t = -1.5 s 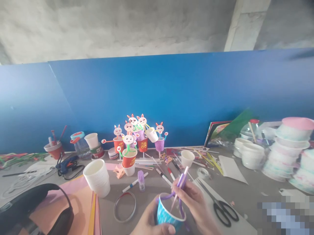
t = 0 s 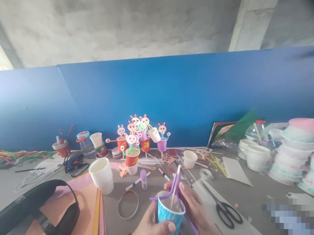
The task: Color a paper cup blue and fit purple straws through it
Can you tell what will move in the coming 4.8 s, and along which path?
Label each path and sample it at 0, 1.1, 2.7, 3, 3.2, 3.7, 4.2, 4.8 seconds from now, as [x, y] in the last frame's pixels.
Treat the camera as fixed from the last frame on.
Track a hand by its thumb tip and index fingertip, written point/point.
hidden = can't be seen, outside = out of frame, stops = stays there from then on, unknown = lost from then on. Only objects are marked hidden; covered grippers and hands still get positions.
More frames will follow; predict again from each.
blue paper cup with purple straws: [171, 212] [168, 214] [168, 218] stops
left hand: [175, 226]/[178, 197] [171, 230]/[170, 195] unknown
right hand: [177, 183]/[168, 190] [167, 190]/[163, 195] [166, 194]/[163, 200] [168, 188]/[164, 197] [166, 191]/[163, 198] [166, 193]/[165, 203] [164, 196]/[164, 205] [164, 203]/[161, 202]

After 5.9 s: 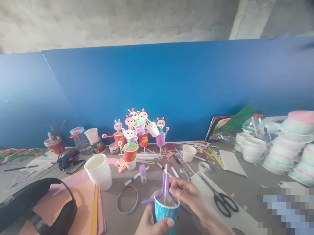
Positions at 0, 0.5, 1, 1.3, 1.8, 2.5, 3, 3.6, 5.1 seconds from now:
blue paper cup with purple straws: [166, 210] [165, 209] [157, 204] [159, 206] [161, 209] [159, 198] [158, 197] [159, 196] [169, 196]
left hand: [170, 219]/[168, 205] [167, 215]/[165, 202] [157, 207]/[161, 194] [159, 212]/[161, 196] [163, 222]/[163, 187] [150, 199]/[151, 179] [158, 198]/[163, 192] [157, 194]/[164, 191] [162, 197]/[170, 205]
right hand: [168, 189]/[174, 198] [170, 185]/[168, 192] [172, 204]/[166, 193] [176, 211]/[170, 195] [180, 212]/[174, 200] [173, 199]/[171, 198] [169, 199]/[166, 198] [170, 198]/[171, 198] [178, 210]/[178, 203]

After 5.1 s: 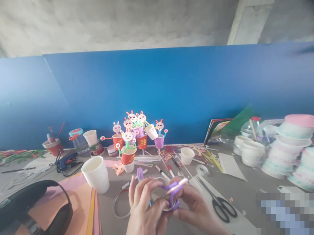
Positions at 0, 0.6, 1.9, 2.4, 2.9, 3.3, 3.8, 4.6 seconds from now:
blue paper cup with purple straws: [166, 199] [165, 200] [163, 201] [162, 201] [162, 200] [162, 197] [168, 207] [176, 212]
left hand: [159, 201]/[167, 209] [164, 205]/[169, 211] [160, 204]/[167, 212] [159, 202]/[166, 213] [160, 202]/[166, 211] [161, 199]/[165, 205] [146, 195]/[154, 192] unknown
right hand: [174, 214]/[175, 207] [172, 218]/[177, 207] [171, 216]/[173, 212] [168, 213]/[169, 211] [169, 212]/[169, 209] [171, 208]/[170, 206] [184, 200]/[180, 200] [187, 204]/[183, 204]

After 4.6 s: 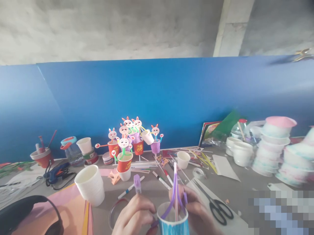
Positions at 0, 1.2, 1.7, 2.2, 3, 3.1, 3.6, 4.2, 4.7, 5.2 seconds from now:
blue paper cup with purple straws: [173, 218] [172, 220] [172, 218] [168, 219] [167, 221] [167, 221] [168, 226] [164, 224] [164, 220] [161, 214]
right hand: [184, 208]/[180, 209] [183, 218]/[177, 210] [183, 216]/[176, 208] [180, 220]/[176, 213] [179, 226]/[175, 214] [179, 227]/[175, 215] outside/[175, 217] [176, 234]/[171, 215] [180, 226]/[166, 194] [156, 220]/[158, 210]

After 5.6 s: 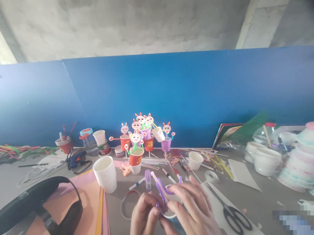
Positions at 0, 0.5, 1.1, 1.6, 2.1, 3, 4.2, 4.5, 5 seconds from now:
blue paper cup with purple straws: [172, 209] [173, 200] [172, 196] [170, 194] [169, 193] [171, 192] [169, 193] stops
left hand: [155, 208]/[157, 213] [161, 210]/[164, 211] [164, 208]/[166, 197] [166, 213]/[170, 199] [163, 210]/[167, 200] [167, 209]/[169, 202] [169, 209]/[168, 202] [163, 204]/[168, 200] [161, 203]/[166, 208]
right hand: [166, 210]/[169, 210] [173, 204]/[171, 204] [175, 202]/[169, 204] [171, 203]/[167, 205] [168, 203]/[167, 201] [170, 201]/[168, 203] [172, 201]/[169, 208] stops

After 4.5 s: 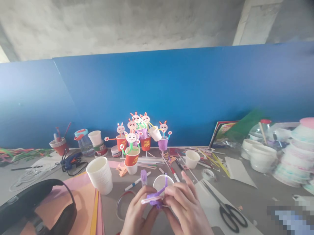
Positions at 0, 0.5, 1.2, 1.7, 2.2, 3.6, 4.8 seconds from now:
blue paper cup with purple straws: [163, 192] [162, 193] [162, 194] [162, 195] [162, 194] [162, 202] [153, 205]
left hand: [158, 205]/[163, 201] [155, 204]/[160, 209] [155, 206]/[162, 207] [157, 205]/[163, 208] [157, 204]/[162, 207] [153, 211]/[152, 179] [146, 205]/[145, 182]
right hand: [167, 200]/[163, 208] [168, 200]/[162, 210] [170, 202]/[163, 210] [169, 202]/[162, 211] [168, 200]/[162, 209] [184, 185]/[177, 181] [178, 195]/[180, 200]

